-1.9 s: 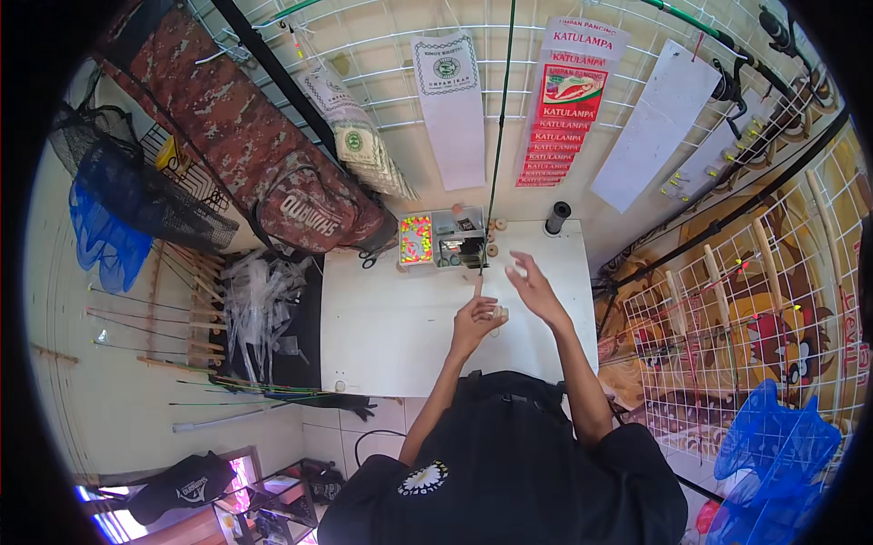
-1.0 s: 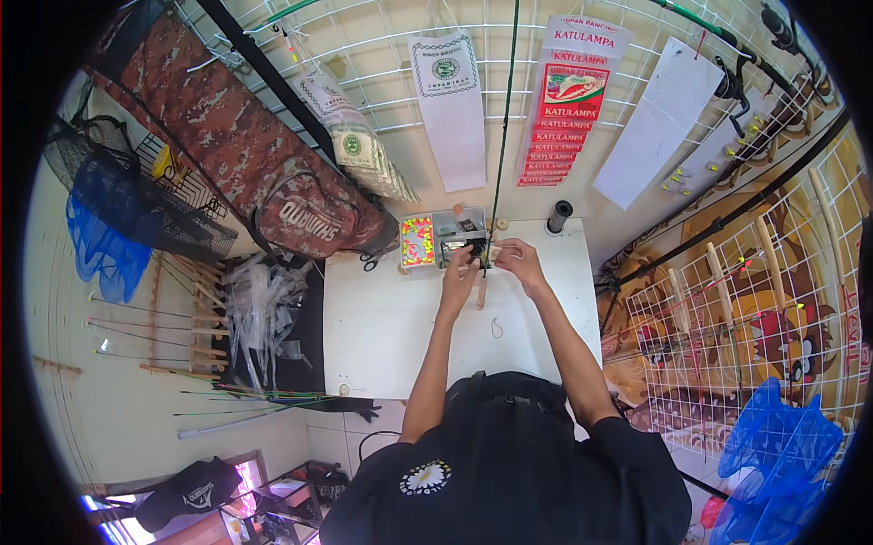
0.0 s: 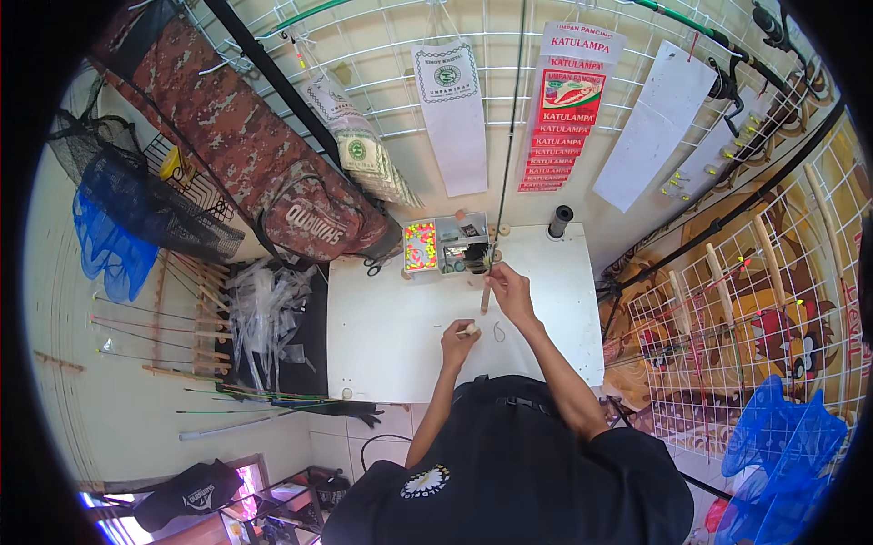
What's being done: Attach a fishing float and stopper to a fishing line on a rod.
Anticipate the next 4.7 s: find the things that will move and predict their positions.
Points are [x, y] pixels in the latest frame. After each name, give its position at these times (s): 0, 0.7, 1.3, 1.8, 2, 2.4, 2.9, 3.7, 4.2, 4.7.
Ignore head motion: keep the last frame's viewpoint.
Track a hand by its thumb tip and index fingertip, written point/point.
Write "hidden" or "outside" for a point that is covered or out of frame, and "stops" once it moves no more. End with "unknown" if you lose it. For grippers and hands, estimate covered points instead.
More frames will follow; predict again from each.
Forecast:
dark green fishing rod with wooden handle: [509, 155] [515, 116] [489, 111] [494, 219] stops
small wooden line spool: [471, 328] [494, 332] [495, 332] [485, 331] [484, 331] [470, 330] [470, 311] [469, 303] [512, 349] [500, 330]
left hand: [478, 331]/[471, 321] [501, 339]/[498, 327] [503, 339]/[499, 326] [489, 330]/[489, 320] [488, 331]/[486, 318] [461, 324]/[470, 322] [462, 313]/[466, 300] [471, 313]/[464, 297] [507, 351]/[510, 335] [492, 328]/[492, 317]
right hand: [489, 279]/[489, 274] [497, 285]/[494, 279] [493, 292]/[490, 280] [522, 307]/[513, 294] [498, 332]/[487, 323] [494, 339]/[486, 335] [499, 345]/[494, 342] [510, 364]/[499, 358] [523, 324]/[519, 323] [505, 367]/[503, 364]

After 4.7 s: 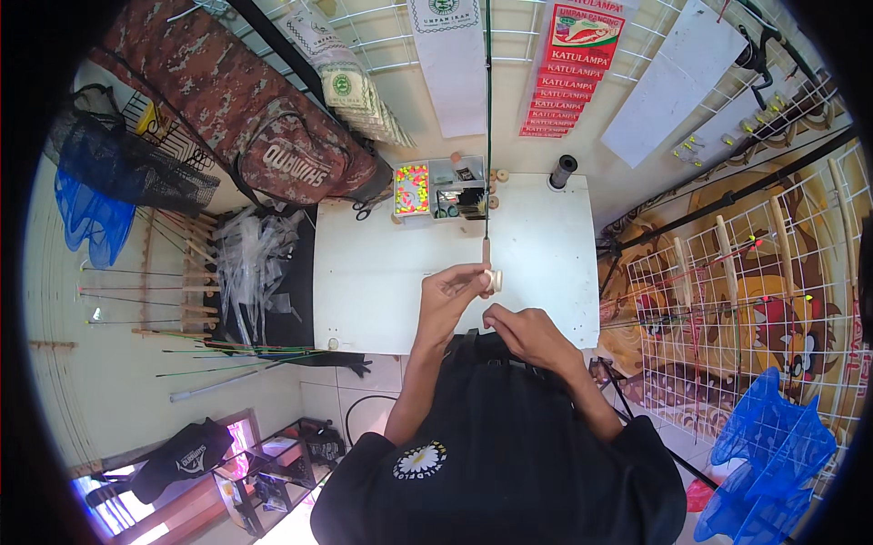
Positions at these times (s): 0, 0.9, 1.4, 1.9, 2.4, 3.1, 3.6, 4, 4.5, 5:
small wooden line spool: [492, 281] [491, 293] [485, 284] [478, 240] [477, 252] [484, 262] stops
left hand: [484, 278]/[485, 266] [487, 296]/[487, 279] [477, 283]/[482, 270] [472, 241]/[469, 228] [481, 263]/[477, 249] [477, 258]/[476, 253] [486, 263]/[479, 256] [486, 267]/[482, 257] [485, 264]/[481, 253] [482, 259]/[480, 250]
right hand: [497, 321]/[494, 317] [511, 266]/[511, 262] [498, 301]/[495, 297] [498, 272]/[496, 262] [491, 261]/[490, 252] [501, 261]/[489, 247] [486, 259]/[486, 229] [488, 243]/[485, 234] [493, 243]/[487, 234] [494, 295]/[497, 286]

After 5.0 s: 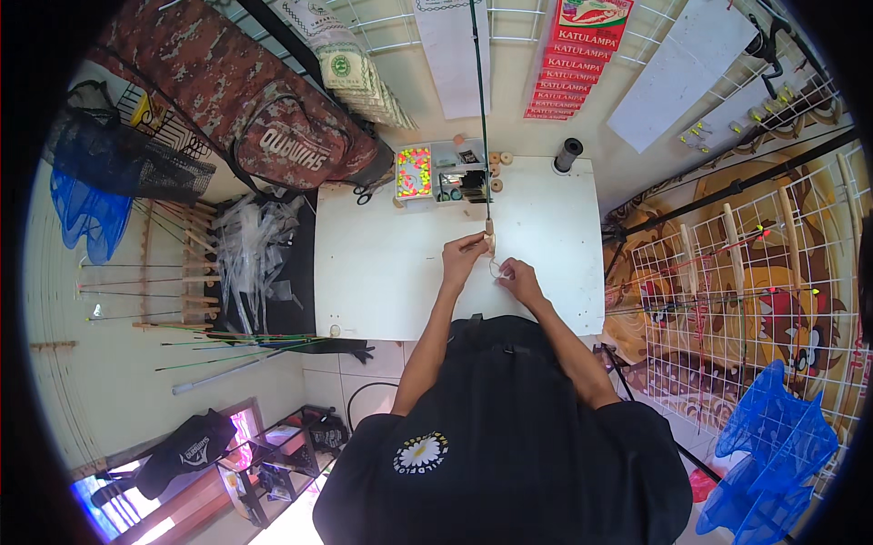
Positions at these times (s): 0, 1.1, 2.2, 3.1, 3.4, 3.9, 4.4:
dark green fishing rod with wooden handle: [484, 128] [486, 123] [486, 119] [484, 117] [486, 115] [494, 112] [517, 112]
thin rubber band: [496, 270] [504, 250] [498, 238] hidden hidden hidden hidden
left hand: [486, 243]/[484, 234] [489, 232]/[486, 238] [491, 234]/[489, 227] [492, 236]/[490, 221] [491, 236]/[489, 219] [487, 230]/[487, 214] [483, 227]/[484, 227]
right hand: [499, 280]/[501, 271] [517, 241]/[514, 237] [489, 249]/[492, 221] [493, 249]/[490, 225] [491, 251]/[489, 229] [487, 247]/[493, 229] [489, 247]/[497, 226]

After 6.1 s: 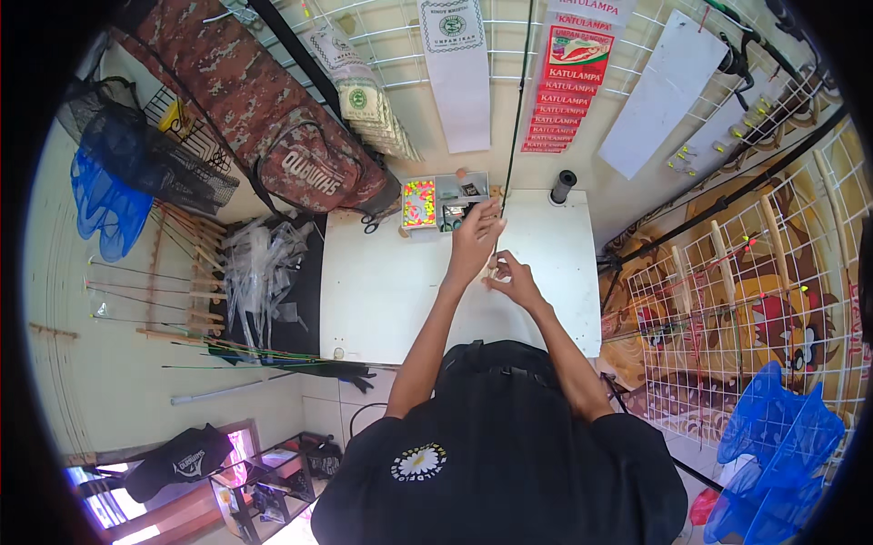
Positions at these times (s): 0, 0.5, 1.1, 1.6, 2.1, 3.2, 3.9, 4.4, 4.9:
dark green fishing rod with wooden handle: [513, 147] [558, 171] [648, 328] [641, 447] [617, 510] [661, 486] [706, 410] [723, 363] [726, 337]
small wooden line spool: [491, 272] [504, 308] [530, 425] [539, 467] [558, 498] [564, 474] hidden hidden hidden
left hand: [505, 227]/[495, 202] [530, 252]/[532, 235] [559, 350]/[560, 335] [577, 419]/[581, 380] [643, 439]/[657, 414] [621, 424]/[630, 393] [710, 364]/[715, 344] [710, 342]/[714, 327] [708, 317]/[717, 303]
right hand: [483, 283]/[494, 262] [496, 317]/[508, 291] [587, 331]/[589, 305] [579, 407]/[578, 398] [560, 426]/[562, 419] [625, 417]/[627, 407] [648, 375]/[648, 368] [675, 341]/[674, 337] [679, 321]/[681, 313]

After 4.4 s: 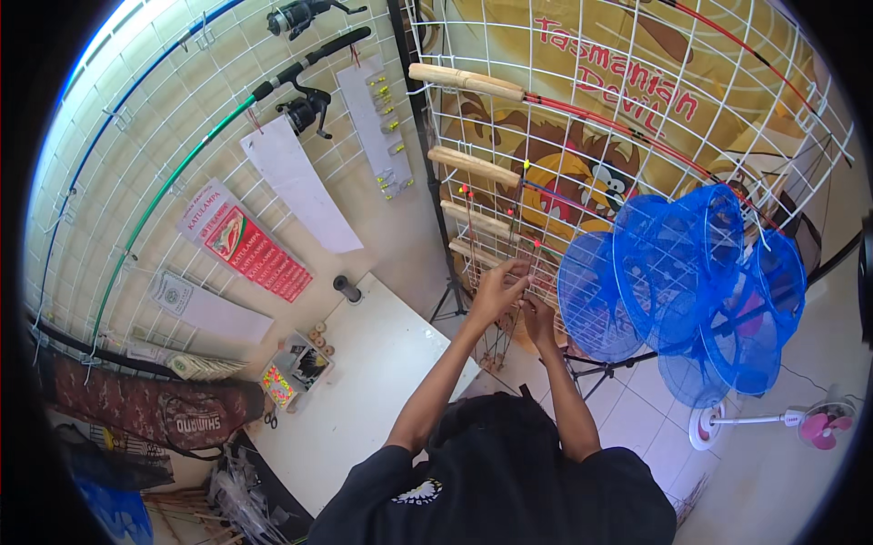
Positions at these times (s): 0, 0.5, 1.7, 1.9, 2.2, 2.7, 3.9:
dark green fishing rod with wooden handle: [521, 302] [514, 277] [515, 284] [511, 288] [511, 288] hidden hidden
left hand: [530, 280]/[526, 265] [513, 265]/[510, 246] [504, 292]/[503, 280] [496, 314]/[496, 306] [484, 361]/[484, 356] [428, 404]/[429, 399] [330, 448]/[328, 443]
right hand: [519, 302]/[518, 299] [514, 281]/[511, 274] [513, 311]/[511, 304] [505, 333]/[500, 328] [494, 357]/[487, 355] [461, 373]/[454, 372] [392, 430]/[391, 416]

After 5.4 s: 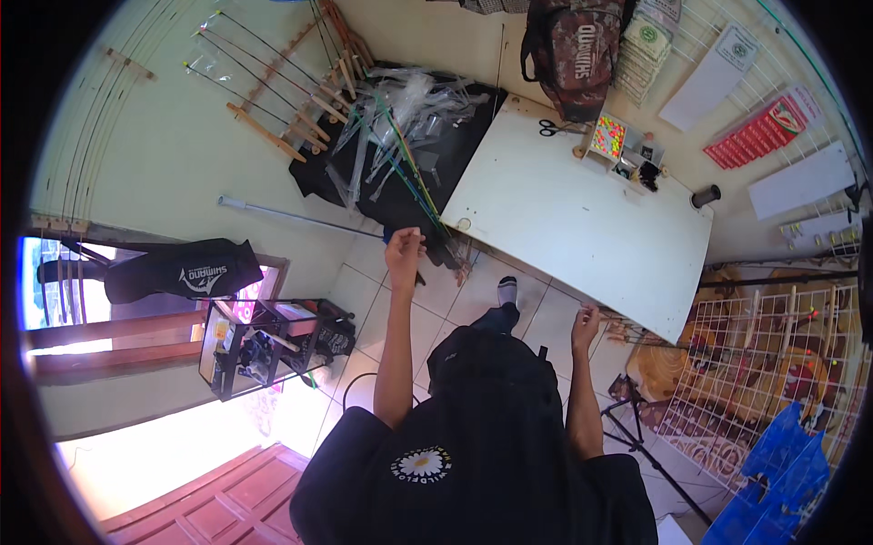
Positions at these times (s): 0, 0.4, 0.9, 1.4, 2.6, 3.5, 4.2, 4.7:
yellow fishing rod with wooden handle: hidden [422, 184] [422, 184] [420, 189] [439, 191] [481, 203] [563, 210] [610, 209]
left hand: [416, 232]/[418, 232] [402, 227]/[402, 224] [396, 224]/[398, 217] [382, 239]/[386, 235] [415, 170]/[412, 168] [411, 195]/[398, 186] [518, 272]/[523, 265] [601, 212]/[613, 199]
right hand: [580, 311]/[583, 305] [573, 340]/[577, 334] [507, 227]/[512, 215] [432, 201]/[436, 191] [451, 196]/[452, 193] [493, 203]/[491, 196] [647, 122]/[643, 101] [542, 294]/[550, 272]

